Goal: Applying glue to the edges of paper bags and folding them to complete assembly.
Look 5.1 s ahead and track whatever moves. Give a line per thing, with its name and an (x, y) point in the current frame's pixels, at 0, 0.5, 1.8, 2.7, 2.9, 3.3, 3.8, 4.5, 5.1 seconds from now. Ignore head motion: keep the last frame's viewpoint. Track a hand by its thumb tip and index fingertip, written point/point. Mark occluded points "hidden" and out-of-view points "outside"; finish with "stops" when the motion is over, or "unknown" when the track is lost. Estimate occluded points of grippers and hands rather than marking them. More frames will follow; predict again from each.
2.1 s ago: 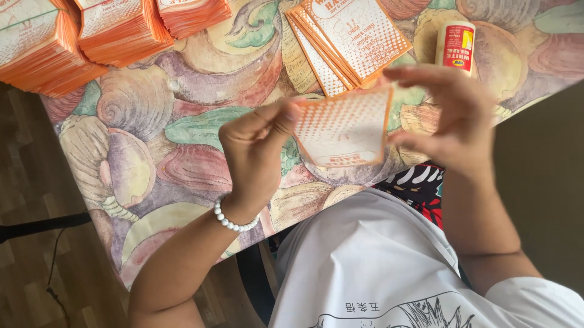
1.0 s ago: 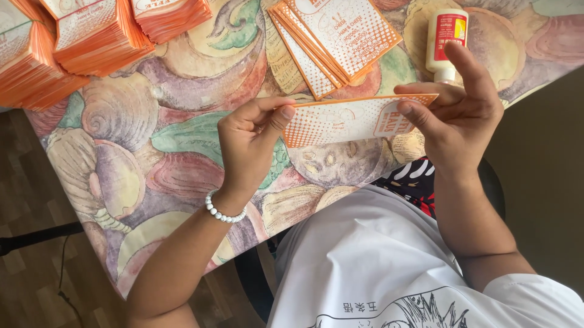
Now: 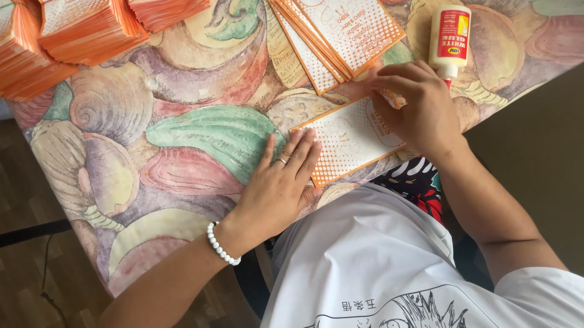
orange and white Waffle Haus paper bag: (351, 138) (343, 139) (348, 141) (366, 142) (381, 145) outside outside stops
orange and white Waffle Haus paper bag: (351, 23) (351, 23) (351, 23) (351, 23) (351, 23) (351, 23) (351, 23) outside (333, 51)
left hand: (324, 189)/(320, 146) (317, 180)/(315, 145) (312, 173)/(309, 145) (334, 186)/(335, 146) (342, 196)/(348, 162) (331, 181)/(335, 156) (331, 143)/(331, 113) (342, 107)/(338, 62) (297, 90)/(301, 92)
right hand: (372, 90)/(368, 83) (351, 114)/(349, 117) (369, 106)/(348, 108) (389, 196)/(423, 145) (391, 185)/(437, 134) outside outside outside (364, 70)/(358, 47)

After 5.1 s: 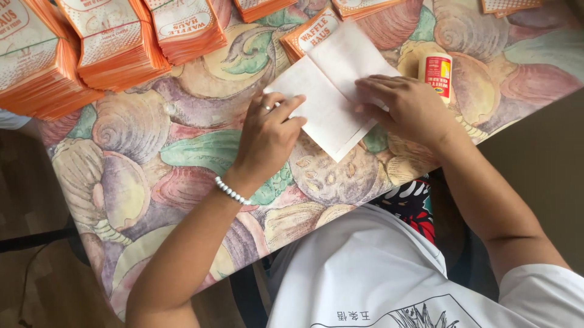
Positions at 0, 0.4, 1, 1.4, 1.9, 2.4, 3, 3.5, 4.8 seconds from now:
orange and white Waffle Haus paper bag: (333, 89) (341, 93) (341, 98) (344, 98) (343, 95) (343, 98) (343, 99) (343, 98) (338, 98)
white glue bottle with red label and tip: (436, 77) (436, 77) (436, 77) (436, 77) (436, 77) (436, 77) (445, 72) hidden (345, 146)
left hand: (301, 120)/(305, 123) (321, 132)/(317, 115) (317, 124)/(327, 93) (319, 118)/(334, 93) (317, 124)/(337, 96) (319, 123)/(339, 97) (329, 120)/(346, 93) (330, 138)/(348, 108) (326, 161)/(349, 118)
right hand: (361, 106)/(355, 86) (359, 101)/(350, 74) (340, 107)/(338, 71) (345, 109)/(340, 72) (347, 73)/(371, 24) (339, 67)/(355, 21) (426, 86)/(433, 67) unknown

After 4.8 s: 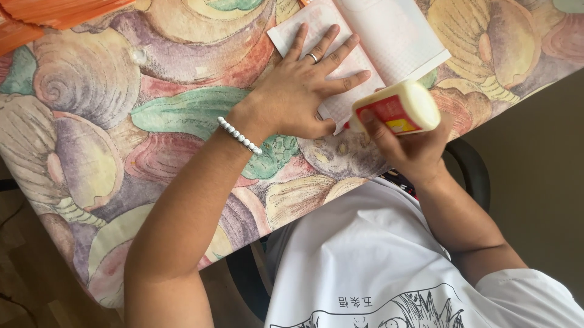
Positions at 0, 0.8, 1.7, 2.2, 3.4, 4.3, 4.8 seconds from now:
orange and white Waffle Haus paper bag: (360, 47) (365, 51) (363, 51) (362, 51) (360, 56) (387, 57) (387, 58)
white glue bottle with red label and tip: (397, 109) (447, 83) (411, 101) (415, 97) (547, 54) (460, 119) (444, 121)
left hand: (338, 127)/(368, 74) (338, 124)/(374, 74) (339, 126)/(373, 74) (338, 123)/(372, 74) (359, 131)/(365, 82) (378, 126)/(396, 90) (370, 130)/(390, 98)
right hand: (368, 114)/(381, 110) (417, 77)/(431, 91) (388, 98)/(399, 100) (393, 92)/(406, 97) (519, 44)/(520, 54) (427, 117)/(440, 106) (411, 117)/(427, 111)

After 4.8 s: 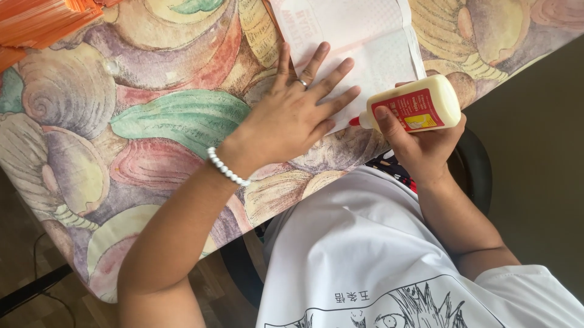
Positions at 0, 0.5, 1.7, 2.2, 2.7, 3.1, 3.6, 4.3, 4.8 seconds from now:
orange and white Waffle Haus paper bag: (351, 47) (346, 47) (345, 47) (344, 46) (346, 46) (344, 46) (346, 44) (346, 47) (374, 69)
white glue bottle with red label and tip: (412, 108) (395, 118) (400, 112) (426, 101) (449, 90) (472, 76) (505, 64) (482, 2) outside
left hand: (341, 123)/(361, 88) (341, 124)/(359, 85) (338, 124)/(358, 87) (337, 123)/(359, 86) (335, 123)/(359, 86) (335, 124)/(357, 86) (335, 124)/(356, 87) (331, 123)/(352, 95) (327, 127)/(348, 116)
right hand: (380, 107)/(398, 99) (369, 117)/(385, 107) (377, 108)/(396, 98) (404, 96)/(421, 90) (426, 83)/(440, 78) (454, 65)/(469, 71) (478, 57)/(498, 63) outside/(527, 15) (381, 48)/outside

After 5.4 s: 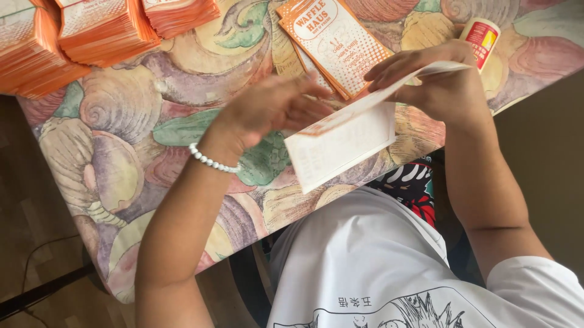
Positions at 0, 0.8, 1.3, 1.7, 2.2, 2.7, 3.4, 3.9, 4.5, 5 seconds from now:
orange and white Waffle Haus paper bag: (351, 132) (372, 85) (360, 105) (361, 106) (353, 109) (358, 124) (387, 104) (388, 105) (383, 113) (361, 138)
left hand: (315, 77)/(330, 98) (330, 94)/(330, 79) (330, 82)/(331, 71) (337, 89)/(341, 82) (334, 93)/(334, 83) (335, 95)/(318, 65) (334, 89)/(330, 85) (330, 88)/(329, 89) (323, 100)/(325, 104) (338, 192)/(326, 145)
right hand: (378, 95)/(385, 89) (451, 100)/(431, 1) (374, 93)/(433, 14) (385, 80)/(448, 13) (390, 79)/(397, 83) (386, 132)/(404, 60) (431, 98)/(495, 30) (437, 87)/(496, 23) (416, 81)/(439, 37) (346, 139)/(341, 132)

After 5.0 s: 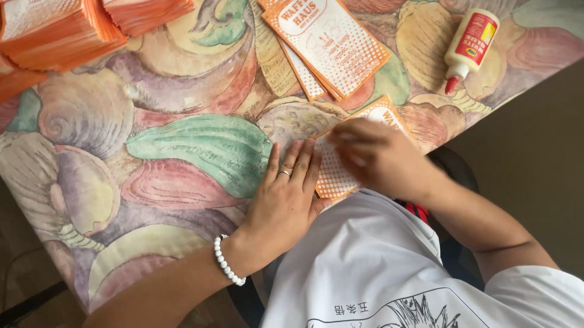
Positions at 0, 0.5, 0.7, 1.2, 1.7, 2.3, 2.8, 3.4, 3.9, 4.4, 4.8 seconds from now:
orange and white Waffle Haus paper bag: (358, 148) (360, 153) (359, 152) (368, 147) outside outside outside hidden hidden hidden hidden
orange and white Waffle Haus paper bag: (328, 41) (328, 41) (328, 41) (328, 41) (328, 41) (322, 31) (349, 24) (343, 74) (341, 78) (343, 90) (338, 92)
white glue bottle with red label and tip: (473, 40) (473, 40) (473, 40) (473, 40) (473, 40) (473, 40) (473, 40) (473, 40) (473, 26) (427, 93) (390, 148)
left hand: (333, 200)/(319, 151) (322, 205)/(317, 153) (320, 203)/(318, 152) (342, 217)/(341, 170) (347, 215)/(352, 182) (341, 138)/(341, 93) (329, 109)/(330, 68) (319, 149)/(318, 113) (324, 142)/(334, 103) (328, 154)/(344, 123) (330, 158)/(344, 125)
right hand: (340, 146)/(335, 138) (389, 113)/(378, 111) (329, 146)/(329, 146) (386, 200)/(412, 138) (473, 23)/outside (361, 53)/(365, 16) (381, 43)/(385, 48) (372, 108)/(375, 71) (454, 39)/(459, 33) (580, 129)/outside (357, 154)/(393, 122)

